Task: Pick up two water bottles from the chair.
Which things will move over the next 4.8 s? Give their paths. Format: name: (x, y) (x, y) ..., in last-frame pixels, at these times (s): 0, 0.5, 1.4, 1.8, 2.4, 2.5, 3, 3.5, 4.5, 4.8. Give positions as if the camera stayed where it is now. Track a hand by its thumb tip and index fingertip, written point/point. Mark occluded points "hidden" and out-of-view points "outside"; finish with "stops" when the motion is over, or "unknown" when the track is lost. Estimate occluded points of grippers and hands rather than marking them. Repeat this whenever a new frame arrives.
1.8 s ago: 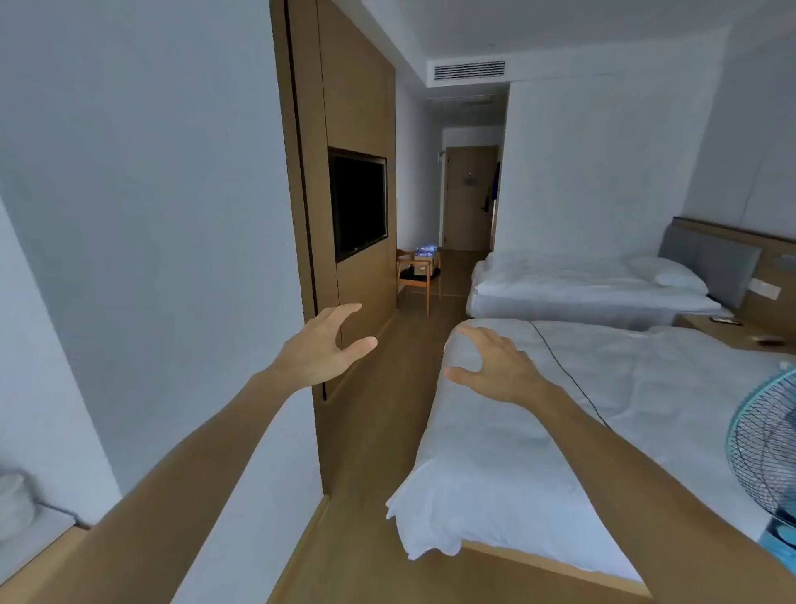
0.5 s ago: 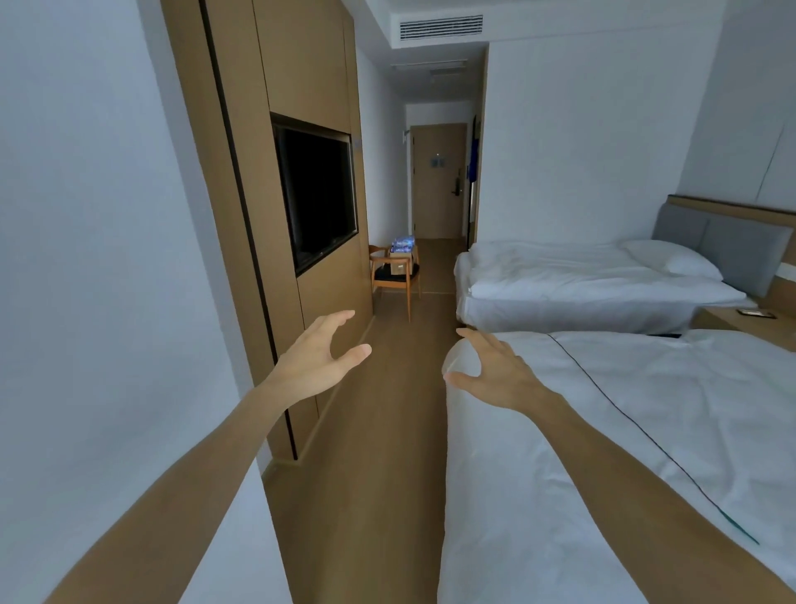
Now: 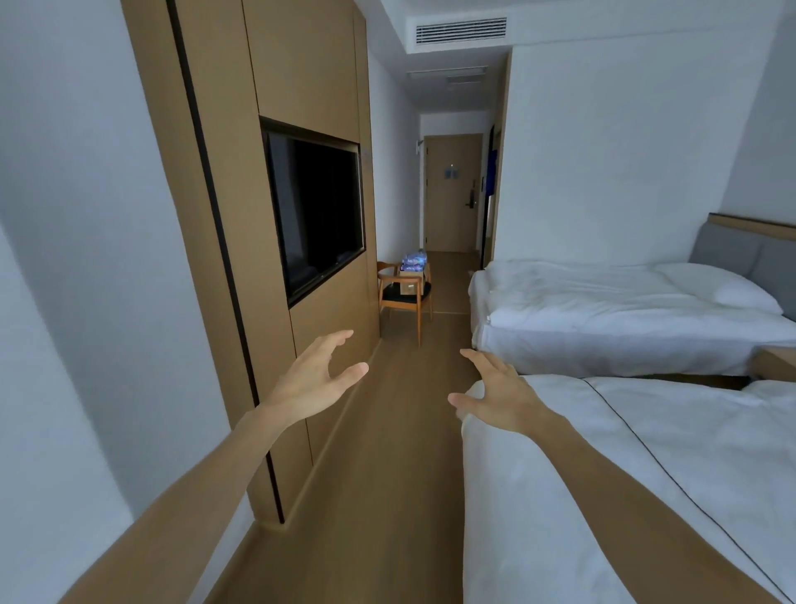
left hand: (366, 363)/(353, 328) (374, 292)/(368, 272) (412, 242)/(406, 233) (416, 234)/(411, 226) (423, 227)/(420, 221) (425, 226)/(422, 221) (429, 222)/(426, 219) (433, 221)/(430, 219) (417, 232)/(414, 232) (406, 243)/(403, 246)
right hand: (448, 394)/(462, 349) (417, 318)/(429, 294) (439, 263)/(446, 248) (438, 251)/(444, 240) (441, 242)/(446, 232) (442, 241)/(447, 231) (445, 235)/(449, 227) (445, 232)/(448, 226) (430, 237)/(426, 235) (419, 244)/(415, 243)

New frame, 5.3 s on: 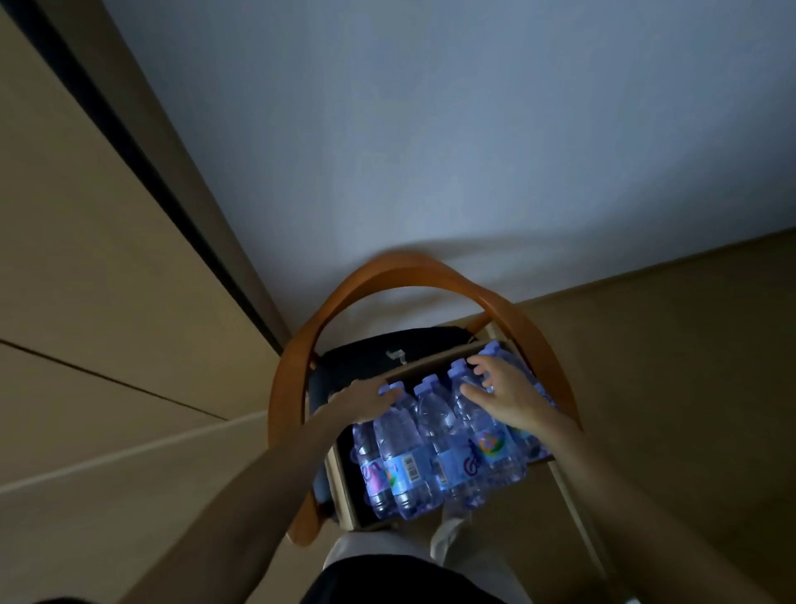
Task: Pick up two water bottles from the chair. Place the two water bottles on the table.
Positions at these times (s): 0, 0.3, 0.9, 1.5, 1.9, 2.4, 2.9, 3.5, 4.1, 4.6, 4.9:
clear water bottle with blue label: (404, 458) (404, 458) (395, 469) (362, 504) outside hidden hidden hidden hidden hidden hidden
clear water bottle with blue label: (448, 446) (448, 446) (451, 456) (429, 455) (194, 555) hidden hidden hidden hidden hidden hidden
left hand: (402, 389)/(384, 401) (388, 391)/(379, 398) (372, 398)/(360, 415) (303, 461)/(304, 478) outside unknown
right hand: (463, 385)/(467, 361) (436, 378)/(438, 363) (407, 402)/(420, 399) (388, 388)/(403, 378) (98, 469)/(137, 434) unknown

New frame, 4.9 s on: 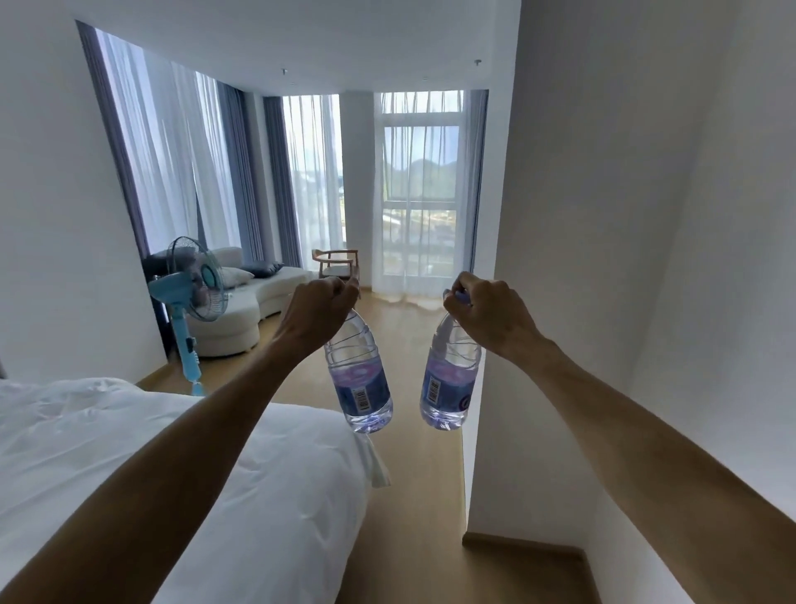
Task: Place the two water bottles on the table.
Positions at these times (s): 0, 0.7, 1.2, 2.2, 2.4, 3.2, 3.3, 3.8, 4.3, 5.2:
clear water bottle with blue label: (358, 371) (359, 279) (367, 258) (392, 232) (400, 231) (418, 227) (421, 225) (437, 220) (463, 223) (510, 245)
clear water bottle with blue label: (451, 370) (407, 284) (403, 266) (415, 238) (421, 237) (436, 231) (437, 230) (452, 226) (476, 229) (513, 245)
left hand: (353, 280)/(348, 310) (356, 235)/(351, 251) (365, 224)/(363, 237) (392, 212)/(388, 220) (400, 212)/(396, 220) (418, 211)/(414, 218) (420, 210)/(416, 216) (439, 208)/(435, 212) (468, 212)/(463, 215) (518, 240)/(514, 241)
right hand: (447, 289)/(455, 294) (408, 239)/(413, 244) (401, 234)/(404, 235) (417, 216)/(419, 220) (423, 217)/(425, 221) (437, 215)/(439, 218) (439, 215)/(441, 218) (456, 212)/(458, 215) (480, 217)/(481, 220) (521, 240)/(520, 242)

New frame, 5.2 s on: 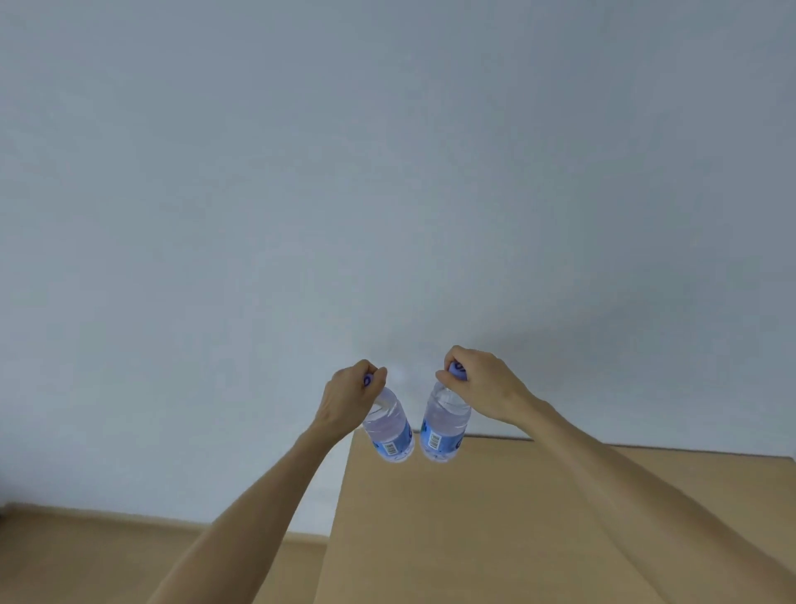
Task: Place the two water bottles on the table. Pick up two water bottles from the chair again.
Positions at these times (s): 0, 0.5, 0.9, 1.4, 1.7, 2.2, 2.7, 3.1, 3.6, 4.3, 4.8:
clear water bottle with blue label: (387, 422) (423, 416) (428, 411) (425, 420) (424, 418) (430, 430) (430, 430) hidden hidden hidden hidden
clear water bottle with blue label: (445, 418) (463, 420) (463, 411) (463, 422) (462, 421) (461, 425) (461, 425) hidden hidden hidden hidden
left hand: (377, 372)/(366, 391) (423, 375)/(410, 390) (436, 390)/(427, 382) (425, 441)/(418, 422) (425, 441)/(415, 420) (439, 384)/(438, 373) (677, 346)/(684, 329) unknown
right hand: (442, 371)/(454, 377) (456, 396)/(466, 386) (452, 405)/(466, 382) (466, 445)/(474, 428) (465, 446)/(473, 427) (493, 414)/(505, 405) (783, 444)/outside unknown

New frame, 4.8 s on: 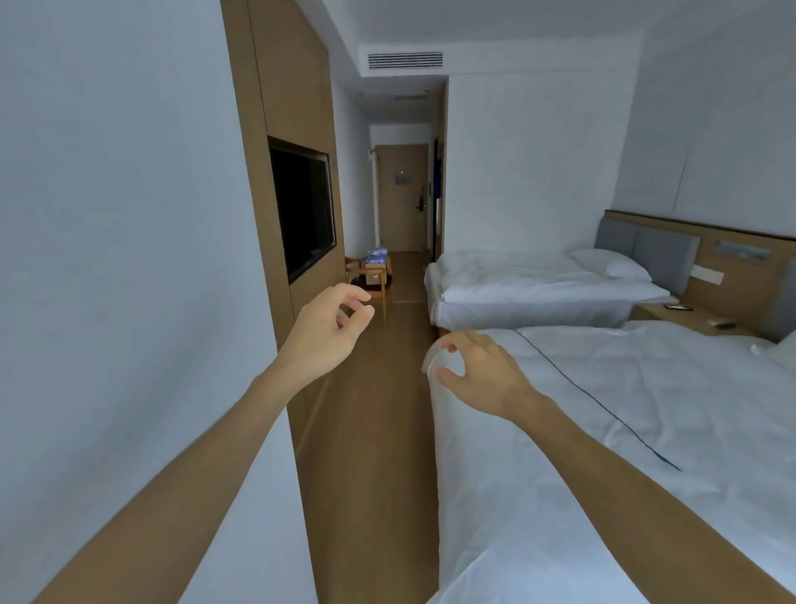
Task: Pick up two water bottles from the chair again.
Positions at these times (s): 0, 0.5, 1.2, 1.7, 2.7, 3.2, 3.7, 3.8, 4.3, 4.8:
left hand: (370, 306)/(371, 295) (363, 263)/(364, 256) (363, 238)/(365, 236) (361, 225)/(361, 221) (370, 217)/(370, 214) (380, 214)/(379, 212) (382, 213)/(381, 211) (382, 212)/(381, 211) (385, 217)/(384, 215) (380, 222)/(379, 222)
right hand: (433, 366)/(440, 345) (402, 301)/(406, 290) (390, 263)/(395, 257) (380, 241)/(383, 235) (385, 228)/(389, 225) (393, 224)/(396, 221) (393, 223)/(395, 220) (393, 223)/(395, 219) (394, 222)/(395, 223) (390, 227)/(390, 227)

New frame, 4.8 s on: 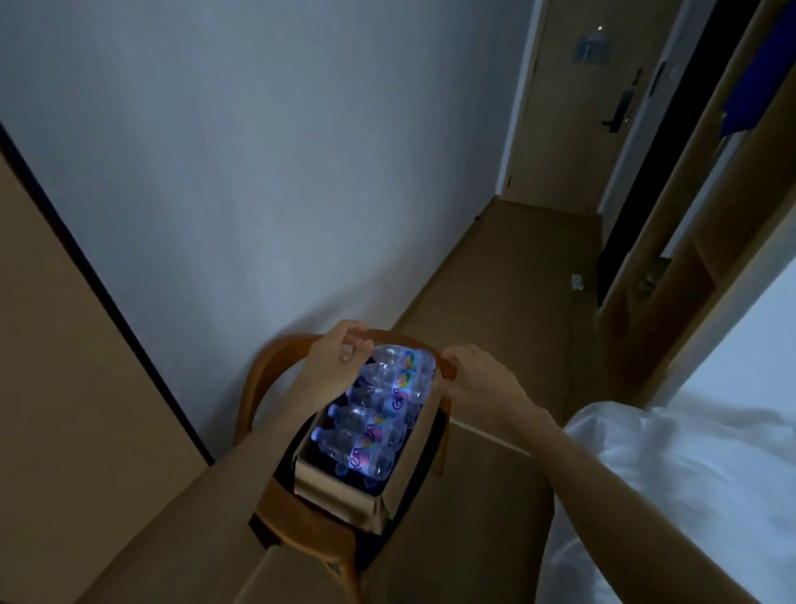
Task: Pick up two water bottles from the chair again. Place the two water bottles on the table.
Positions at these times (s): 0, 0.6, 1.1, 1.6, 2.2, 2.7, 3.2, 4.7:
clear water bottle with colorful label: (387, 400) (387, 400) (387, 400) (399, 406) (407, 396) (378, 402) (274, 536) hidden
clear water bottle with colorful label: (399, 377) (399, 377) (399, 377) (404, 382) (410, 383) (376, 382) (260, 462) hidden
left hand: (368, 344)/(367, 332) (360, 311)/(357, 312) (356, 349)/(355, 358) (362, 370)/(355, 384) (365, 369)/(369, 379) (340, 386)/(346, 393) (183, 554)/(203, 582) unknown
right hand: (432, 379)/(440, 364) (409, 319)/(410, 309) (379, 327)/(377, 326) (365, 342)/(362, 345) (368, 354)/(373, 351) (343, 355)/(346, 344) (210, 424)/(219, 404) unknown

